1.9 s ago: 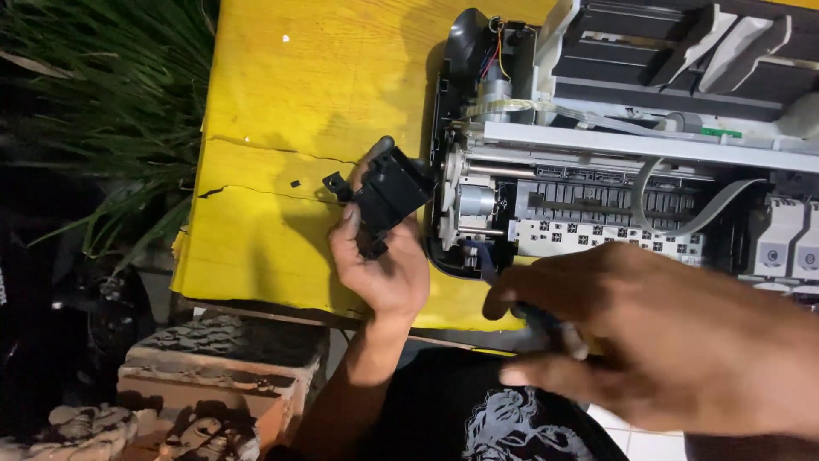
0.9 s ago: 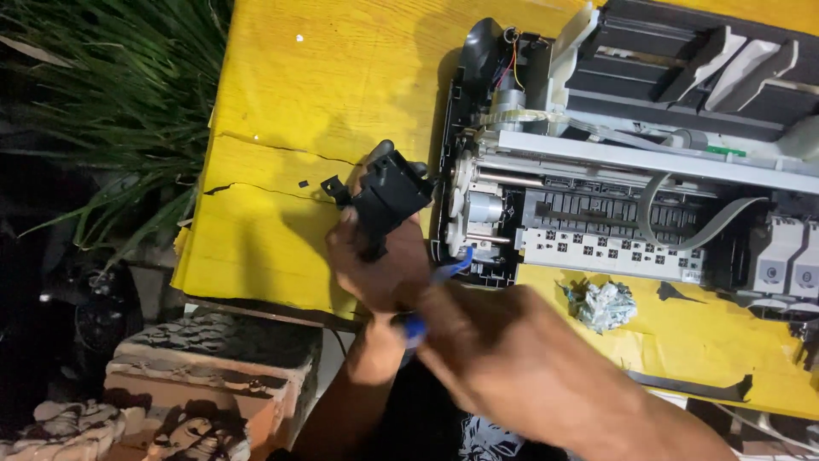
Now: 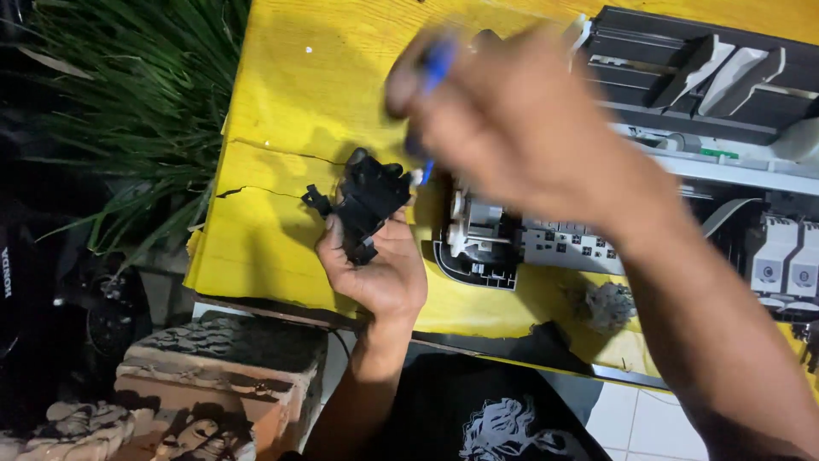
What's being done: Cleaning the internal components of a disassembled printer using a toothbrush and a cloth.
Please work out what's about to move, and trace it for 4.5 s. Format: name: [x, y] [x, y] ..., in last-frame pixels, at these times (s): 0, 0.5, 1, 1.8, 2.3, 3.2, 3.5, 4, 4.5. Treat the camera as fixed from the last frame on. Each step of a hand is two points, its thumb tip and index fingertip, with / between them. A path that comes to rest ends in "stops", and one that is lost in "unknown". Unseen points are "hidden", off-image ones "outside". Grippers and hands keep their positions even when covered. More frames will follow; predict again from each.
black plastic printer part: [369, 199] [352, 203] [361, 201] [363, 201] [366, 198] [382, 198] [388, 197] stops
blue toothbrush: [433, 96] [437, 121] [500, 308] [512, 324] [572, 364] [621, 289] [588, 273] [561, 295] [571, 272]
left hand: [329, 225]/[346, 195] [319, 229]/[332, 181] [326, 224]/[340, 182] [329, 222]/[343, 177] [331, 222]/[345, 176] [347, 219]/[369, 180] [353, 218]/[374, 179] [354, 219]/[375, 172] [357, 216]/[381, 169]
right hand: [408, 103]/[422, 128] [418, 143]/[424, 155] [492, 302]/[504, 299] [506, 390]/[504, 362] [589, 411]/[573, 403] [605, 325]/[580, 290] [555, 322]/[548, 284] [538, 333]/[527, 301] [533, 315]/[531, 282]

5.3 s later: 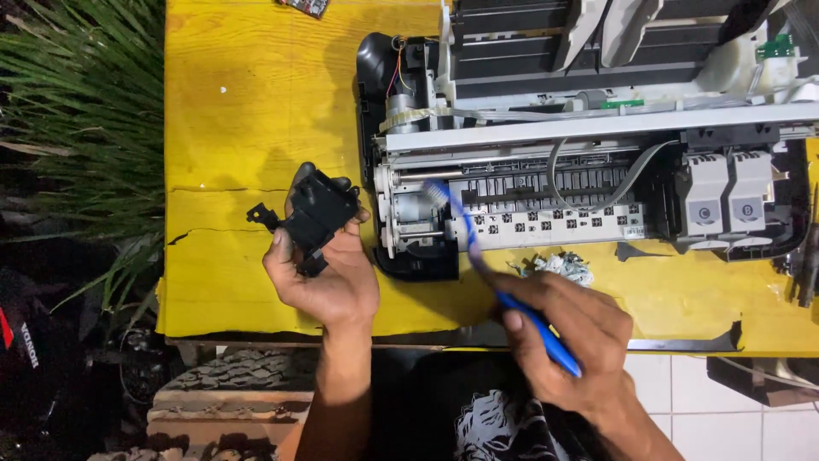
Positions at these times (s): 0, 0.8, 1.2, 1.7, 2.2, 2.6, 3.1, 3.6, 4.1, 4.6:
black plastic printer part: [316, 216] [315, 218] [318, 218] [318, 220] [488, 324] [503, 286] [519, 287] [523, 318] [534, 339] [517, 271]
blue toothbrush: [489, 275] [544, 217] [537, 222] [566, 336] [691, 311] [691, 295] [772, 345] stops
crumpled white cloth: [561, 268] [561, 268] [561, 268] [561, 268] [561, 268] [561, 268] [567, 287] [526, 292] [630, 303] [541, 297]
left hand: [279, 240]/[296, 185] [277, 241]/[298, 190] [277, 241]/[298, 188] [278, 244]/[300, 184] [471, 346]/[482, 284] [495, 297]/[491, 293] [502, 311]/[501, 296] [539, 358]/[520, 267] [513, 384]/[530, 291] [531, 311]/[535, 282]
right hand: [505, 317]/[492, 286] [535, 271]/[546, 219] [522, 284]/[531, 234] [573, 394]/[556, 356] [708, 350]/[722, 328] [720, 315]/[731, 310] [591, 316]/[580, 290] [544, 325]/[539, 302] [653, 330]/[655, 283] [579, 352]/[572, 308]

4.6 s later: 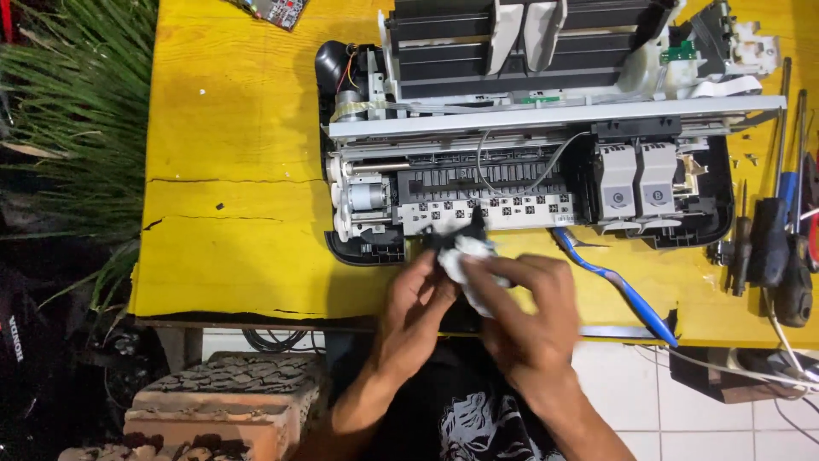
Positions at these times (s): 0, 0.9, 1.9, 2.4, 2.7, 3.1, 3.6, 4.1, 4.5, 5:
black plastic printer part: [448, 243] [435, 248] [454, 270] [452, 263] [462, 272] [479, 272] [461, 273] [450, 254] [458, 266] [462, 307]
crumpled white cloth: [467, 266] [493, 275] [507, 284] [463, 305] [536, 262] [463, 305] [491, 267] [535, 250] [520, 267] [516, 275]
left hand: [458, 279]/[466, 255] [426, 281]/[422, 271] [449, 307]/[445, 283] [446, 301]/[444, 283] [447, 304]/[440, 276] [455, 296]/[464, 296] [455, 302]/[457, 292] [435, 282]/[430, 274] [451, 296]/[419, 318] [462, 319]/[424, 258]
right hand: [486, 306]/[481, 266] [493, 303]/[490, 262] [513, 297]/[525, 277] [476, 322]/[472, 291] [539, 271]/[548, 253] [465, 325]/[467, 297] [494, 296]/[496, 269] [549, 262]/[546, 252] [486, 285]/[513, 259] [521, 289]/[502, 273]

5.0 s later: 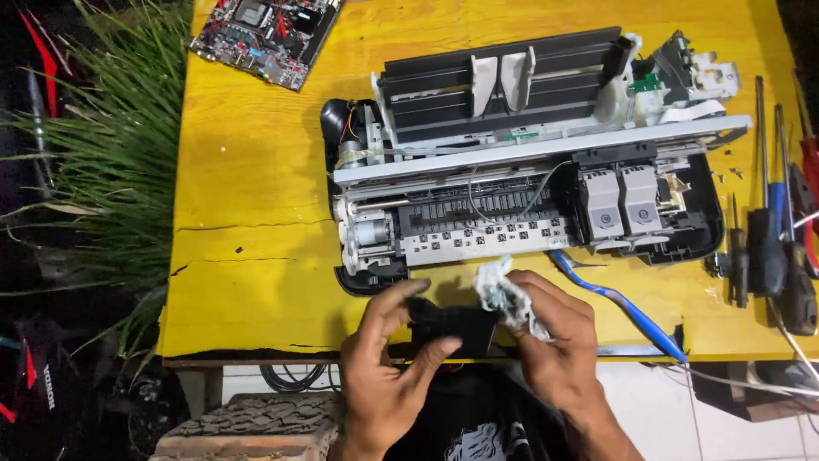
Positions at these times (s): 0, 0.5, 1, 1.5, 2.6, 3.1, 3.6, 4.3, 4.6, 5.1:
black plastic printer part: [453, 327] [430, 318] [398, 312] [408, 286] [507, 322] [445, 300] [451, 324] [438, 298] [442, 299] [441, 287]
crumpled white cloth: [505, 295] [539, 295] [493, 288] [453, 313] [529, 304] [544, 292] [445, 292] [418, 341] [459, 328] [448, 304]
left hand: [453, 338]/[416, 283] [441, 328]/[419, 302] [400, 329]/[373, 303] [399, 311]/[389, 288] [477, 327]/[473, 320] [405, 295]/[451, 273] [422, 297]/[464, 293] [405, 297]/[456, 272] [419, 293]/[463, 268] [409, 282]/[453, 247]
right hand: [508, 307]/[491, 293] [551, 316]/[540, 249] [503, 298]/[509, 294] [477, 341]/[457, 313] [499, 365]/[511, 330] [543, 310]/[536, 276] [456, 309]/[449, 281] [429, 355]/[418, 327] [478, 327]/[474, 324] [457, 317]/[449, 321]

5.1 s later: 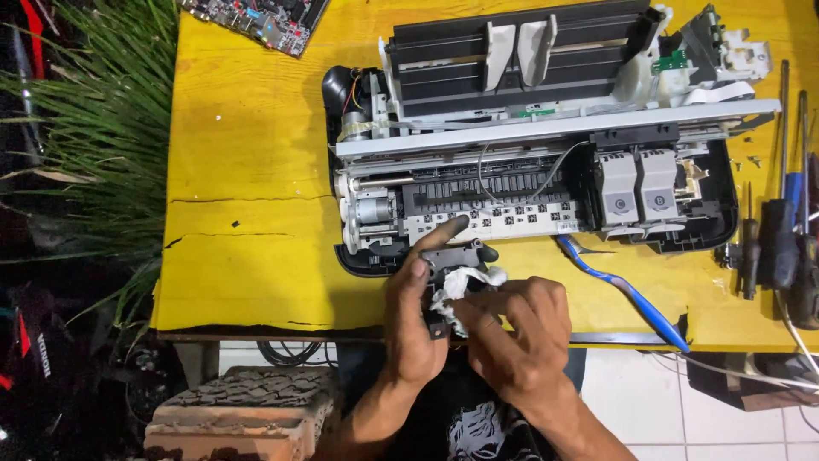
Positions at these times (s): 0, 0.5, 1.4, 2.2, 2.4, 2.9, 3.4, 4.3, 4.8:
black plastic printer part: [450, 271] [443, 276] [430, 264] [511, 271] [512, 261] [494, 263] stops
crumpled white cloth: [458, 289] [503, 290] [455, 273] [558, 290] [543, 293] [544, 292] [483, 224] [359, 164] [361, 166]
left hand: [419, 266]/[464, 229] [406, 256]/[454, 225] [398, 259]/[432, 239] [492, 282]/[499, 252] [485, 270]/[490, 242] [416, 191]/[411, 172] [376, 159]/[378, 150] [341, 161]/[342, 154] [344, 158]/[344, 157]
right hand: [467, 303]/[459, 306] [504, 311]/[508, 281] [461, 315]/[444, 295] [582, 286]/[575, 293] [553, 280]/[562, 272] [557, 285]/[557, 275] [500, 231]/[504, 180] [379, 181]/[361, 160] [377, 159]/[379, 152]

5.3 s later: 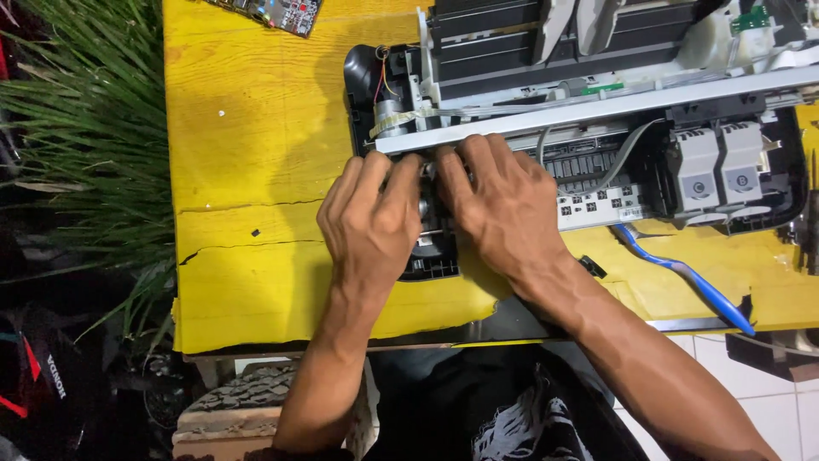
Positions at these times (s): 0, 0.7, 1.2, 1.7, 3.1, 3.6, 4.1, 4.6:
crumpled white cloth: hidden hidden [595, 138] hidden [698, 200] [642, 201] [662, 139] [661, 138]
ink cartridge carriage: [718, 164] [718, 164] [718, 164] [718, 164] [654, 178] [590, 187] [590, 187] [519, 163]
left hand: [402, 166]/[420, 163] [459, 165]/[471, 157] [526, 154]/[522, 144] [502, 156]/[506, 149] [505, 156]/[498, 142] [491, 164]/[502, 144] [597, 181]/[606, 158] [592, 170]/[591, 140]
right hand: [459, 161]/[452, 161] [531, 151]/[523, 151] [607, 131]/[587, 135] [564, 143]/[552, 146] [680, 182]/[685, 175] [626, 195]/[623, 180] [643, 121]/[636, 116] [624, 128]/[632, 120]

